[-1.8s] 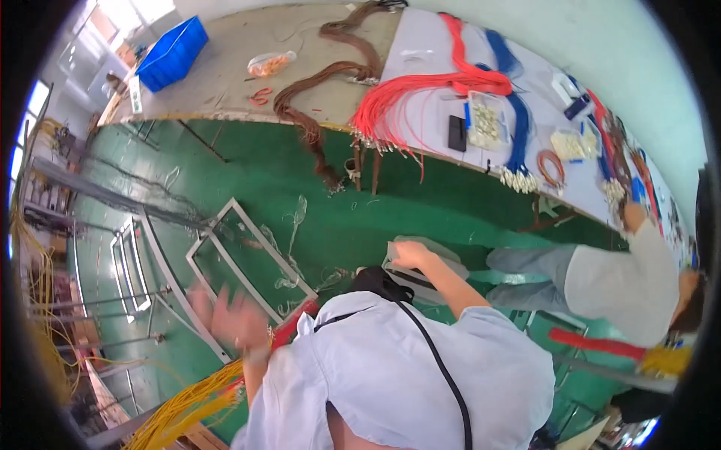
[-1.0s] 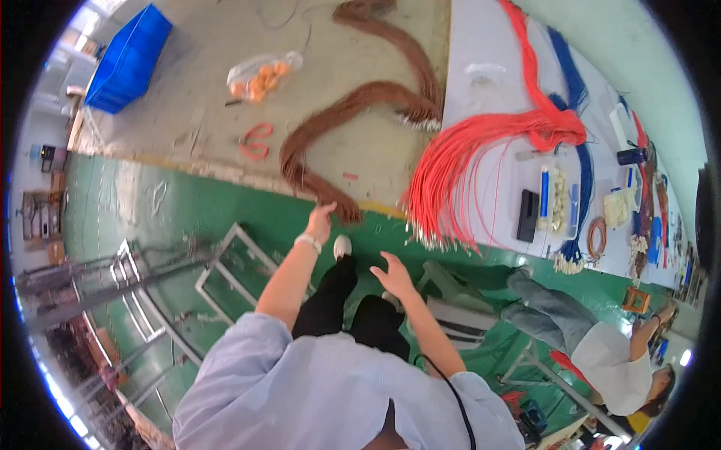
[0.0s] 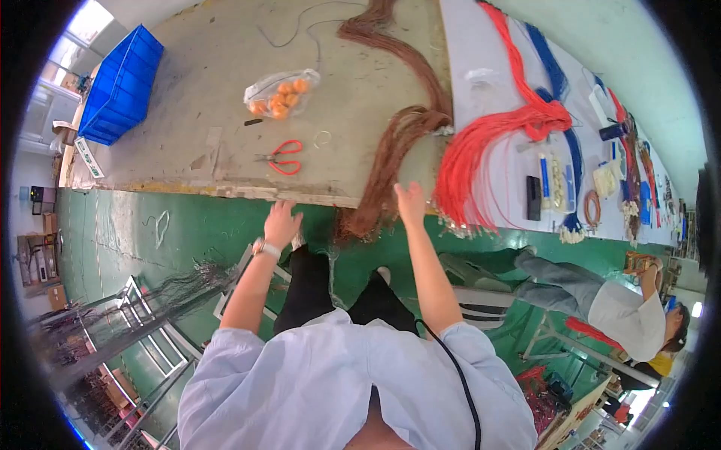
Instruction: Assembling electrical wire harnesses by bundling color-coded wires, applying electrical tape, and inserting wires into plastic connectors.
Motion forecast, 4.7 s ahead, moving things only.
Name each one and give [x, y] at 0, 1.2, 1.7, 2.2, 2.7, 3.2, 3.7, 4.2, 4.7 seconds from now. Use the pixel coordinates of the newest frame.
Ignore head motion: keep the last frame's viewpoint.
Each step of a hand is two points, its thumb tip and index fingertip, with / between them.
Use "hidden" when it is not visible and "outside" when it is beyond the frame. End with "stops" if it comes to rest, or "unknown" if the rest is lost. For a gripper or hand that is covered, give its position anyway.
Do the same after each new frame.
brown wire bundle: [415, 119] [419, 89] [413, 99] [404, 115] [396, 127] [393, 105] [388, 100] [366, 85] [396, 115]
left hand: [300, 216]/[294, 202] [315, 111]/[315, 96] [356, 123]/[367, 137] [336, 191]/[344, 194] [292, 188]/[289, 190] [325, 149]/[320, 151] [367, 167]/[365, 177] [330, 147]/[340, 155] [353, 173]/[357, 179]
right hand: [396, 184]/[411, 183] [435, 152]/[430, 158] [436, 164]/[430, 163] [384, 196]/[391, 191] [432, 195]/[430, 206] [395, 163]/[388, 166] [370, 187]/[372, 175] [383, 187]/[385, 183] [366, 192]/[364, 188]

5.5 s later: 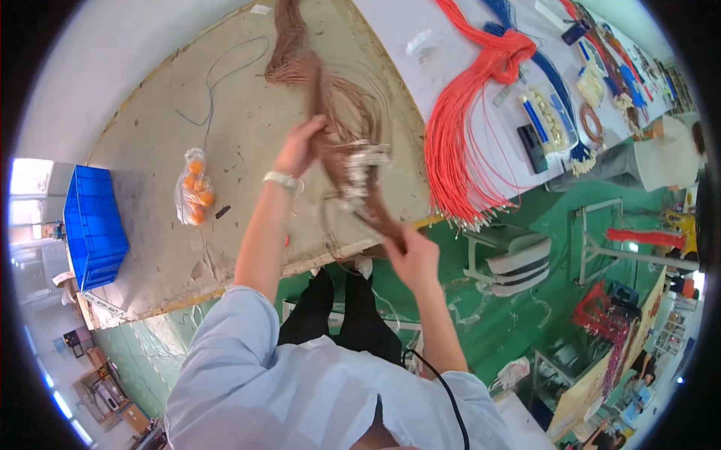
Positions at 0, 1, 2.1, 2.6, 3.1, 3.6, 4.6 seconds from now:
brown wire bundle: [344, 129] [343, 119] [295, 89] [291, 103] [274, 101] [270, 99] [289, 95]
small clear plastic wrapper: [260, 9] [260, 9] [260, 9] [260, 9] [260, 9] [173, 72] [166, 80]
left hand: [313, 123]/[324, 125] [306, 139]/[325, 146] [229, 119]/[222, 108] [229, 128]/[223, 115] [229, 130]/[222, 118] [226, 132]/[221, 121] [232, 127]/[226, 117]
right hand: [385, 241]/[392, 227] [387, 138]/[401, 131] [292, 14]/[323, 15] [288, 10]/[313, 7] outside outside outside

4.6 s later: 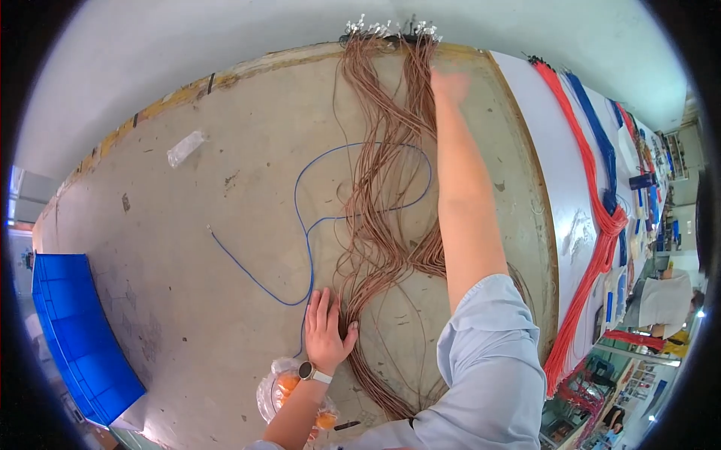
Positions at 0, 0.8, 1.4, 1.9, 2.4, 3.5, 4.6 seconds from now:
brown wire bundle: [400, 242] [411, 245] [406, 242] [380, 244] [396, 261] [383, 334] [339, 377]
long loose blue wire: [308, 234] [308, 234] [269, 247] [144, 351] [166, 370] [166, 370] hidden
left hand: [350, 323]/[336, 301] [344, 323]/[329, 299] [259, 293]/[254, 295] [226, 342]/[213, 330] [444, 379]/[437, 365] [447, 424]/[435, 420] [402, 440]/[397, 436]
right hand: [434, 65]/[449, 72] [427, 88]/[438, 83] [440, 222]/[471, 211] [425, 290]/[429, 272] [496, 344]/[493, 339] [481, 418]/[479, 411] [515, 411]/[517, 405]

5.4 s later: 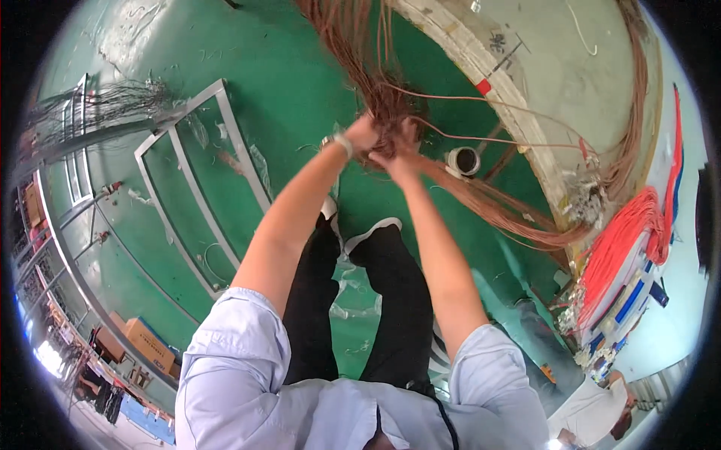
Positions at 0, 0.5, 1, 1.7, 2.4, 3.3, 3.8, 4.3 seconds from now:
brown wire bundle: [383, 107] [406, 353] [371, 402] [378, 37] [627, 13] stops
white plastic connector: hidden hidden hidden hidden hidden [614, 330] [622, 329] [559, 357]
single red wire: hidden hidden hidden hidden [601, 268] [601, 268] [601, 268] [590, 286]
left hand: [371, 130]/[373, 122] [176, 319]/[183, 310] unknown
right hand: [365, 157]/[383, 130] [386, 418]/[376, 417] outside [398, 337]/[403, 317] [469, 370]/[470, 362] [611, 334]/[611, 331] [622, 336]/[626, 328] [577, 331]/[583, 322]

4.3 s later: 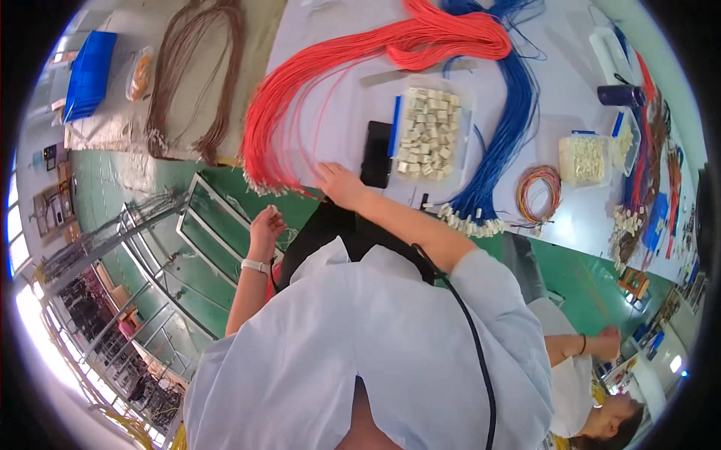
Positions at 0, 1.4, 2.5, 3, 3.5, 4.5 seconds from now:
white plastic connector: [273, 210] [342, 158] [337, 212] [362, 197] [389, 181] [435, 265]
single red wire: [315, 152] [391, 139] [332, 227] [400, 155] [426, 185] [415, 210]
left hand: [271, 204]/[278, 206] [334, 156]/[356, 151] [335, 221]/[350, 204] [365, 199]/[371, 195] [404, 175]/[405, 181] [440, 270]/[434, 269]
right hand: [327, 190]/[322, 180] [426, 175]/[415, 158] [375, 234]/[383, 236] [381, 223]/[382, 221] [476, 204]/[481, 206] [497, 199]/[487, 188]

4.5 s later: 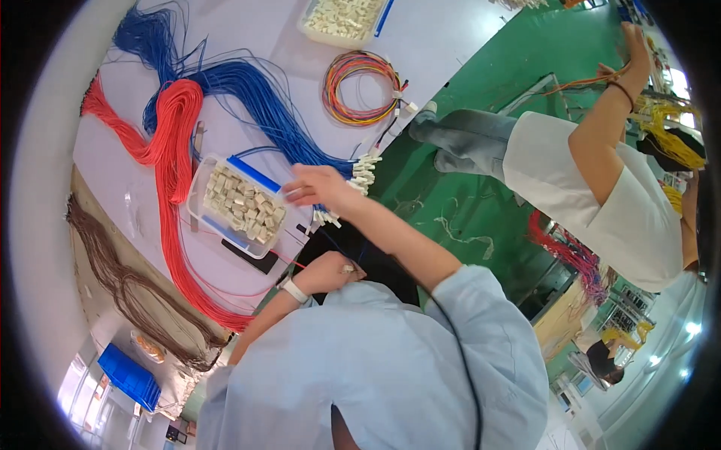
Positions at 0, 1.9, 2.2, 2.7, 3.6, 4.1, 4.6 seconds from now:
white plastic connector: [348, 269] [255, 207] [246, 222] [236, 231] [243, 212] hidden hidden
single red wire: [287, 261] [224, 273] [226, 290] [227, 295] hidden hidden [297, 245]
blue wire with metal terminal: hidden [279, 203] [263, 217] [253, 236] [248, 201] hidden hidden
left hand: [354, 268]/[356, 268] [241, 199]/[260, 199] [225, 204]/[257, 183] [217, 217]/[232, 191] [222, 219]/[227, 204] [257, 317]/[257, 309] [292, 288]/[292, 281]
right hand: [310, 173]/[297, 176] [284, 209]/[274, 195] [273, 222]/[266, 208] [257, 235]/[259, 232] [250, 202]/[251, 201] [291, 165]/[291, 159] [414, 110]/[425, 95]

